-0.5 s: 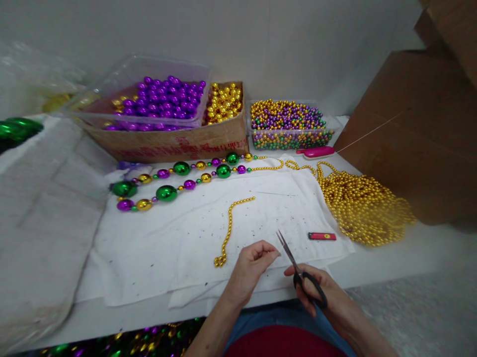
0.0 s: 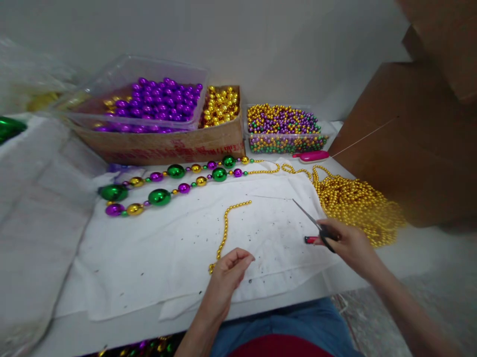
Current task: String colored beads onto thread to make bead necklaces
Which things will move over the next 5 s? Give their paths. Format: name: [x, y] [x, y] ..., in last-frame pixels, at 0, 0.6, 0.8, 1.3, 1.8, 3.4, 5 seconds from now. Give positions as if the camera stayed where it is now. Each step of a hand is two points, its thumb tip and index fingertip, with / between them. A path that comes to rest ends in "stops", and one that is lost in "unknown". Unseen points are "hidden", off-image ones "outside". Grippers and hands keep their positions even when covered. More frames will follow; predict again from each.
black-handled scissors: [319, 226] [302, 197] stops
short gold bead strand: [225, 231] [225, 231] [225, 231] [225, 231] [225, 231] [225, 231] [378, 162]
left hand: [253, 256]/[253, 261] [250, 252]/[249, 259] [248, 253]/[247, 260] [234, 247]/[234, 252] [212, 242]/[213, 244] [221, 246]/[223, 252] unknown
right hand: [316, 238]/[316, 226] [302, 204]/[304, 196] [303, 209]/[302, 203] [280, 247]/[276, 252] [381, 238]/[379, 236] [249, 267]/[250, 278] [337, 207]/[328, 209]

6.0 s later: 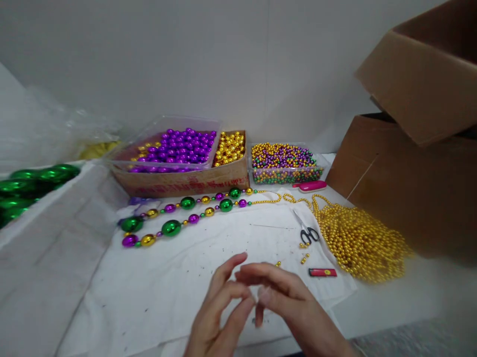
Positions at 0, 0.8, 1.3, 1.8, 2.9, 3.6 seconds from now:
long thin beading needle: [274, 227] [273, 224] [281, 221] [269, 271] [276, 293] [276, 293]
left hand: [256, 295]/[253, 301] [282, 228]/[284, 226] [281, 224]/[280, 227] [271, 276]/[274, 280] [278, 298]/[276, 294] [278, 299]/[277, 296]
right hand: [265, 282]/[252, 261] [298, 246]/[296, 256] unknown

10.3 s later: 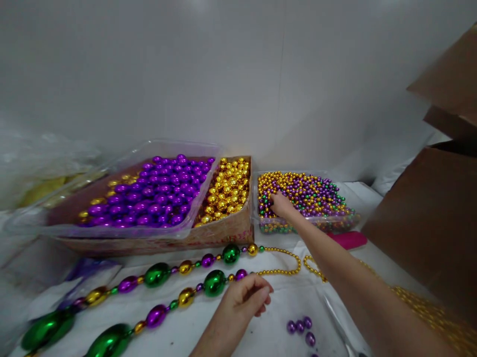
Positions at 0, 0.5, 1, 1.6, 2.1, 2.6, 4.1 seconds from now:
handful of small green beads: hidden hidden [285, 200] [292, 195] [309, 192] [325, 190] [320, 194]
right hand: [268, 204]/[270, 200] [259, 198]/[260, 195] [275, 194]/[274, 194] [285, 193]/[285, 193] [311, 189]/[312, 187] [311, 185]/[312, 184] [320, 187]/[320, 190]

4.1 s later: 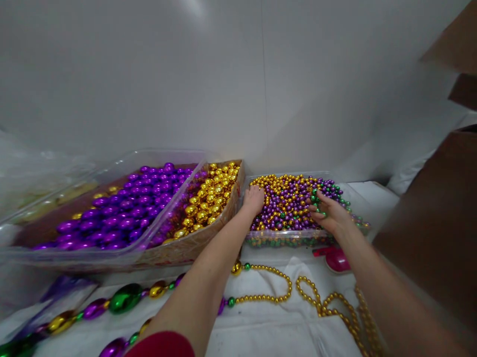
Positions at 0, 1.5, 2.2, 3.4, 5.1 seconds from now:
handful of small green beads: [316, 201] [314, 205] [273, 208] [271, 208] hidden
left hand: [267, 198]/[264, 193] [262, 197]/[267, 192] [256, 195]/[269, 194] [258, 194]/[272, 194] [272, 199]/[274, 202]
right hand: [316, 193]/[316, 197] [314, 197]/[313, 198] [266, 208]/[267, 209] [268, 207]/[271, 207] [297, 198]/[297, 199]

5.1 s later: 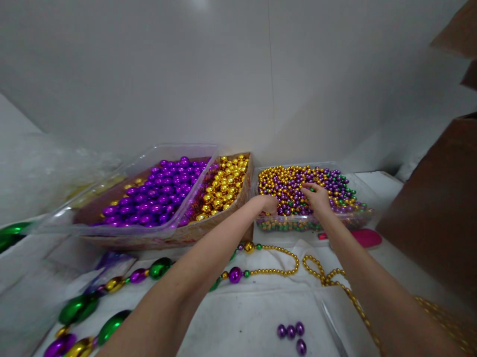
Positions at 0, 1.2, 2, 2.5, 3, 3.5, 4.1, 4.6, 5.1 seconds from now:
handful of large gold beads: hidden hidden hidden hidden hidden [215, 213] [211, 206] [238, 248] [268, 343]
left hand: [279, 186]/[281, 189] outside outside/[277, 347] outside [155, 315]/[175, 291] [152, 215]/[151, 211] [152, 229]/[157, 222] [143, 234]/[160, 225] [145, 233]/[159, 224]
right hand: [302, 184]/[302, 186] outside [315, 345]/[308, 334] [315, 354]/[302, 332] [205, 209]/[206, 205] [211, 216]/[215, 212] [201, 204]/[207, 205] [230, 224]/[221, 231] [267, 345]/[258, 321]

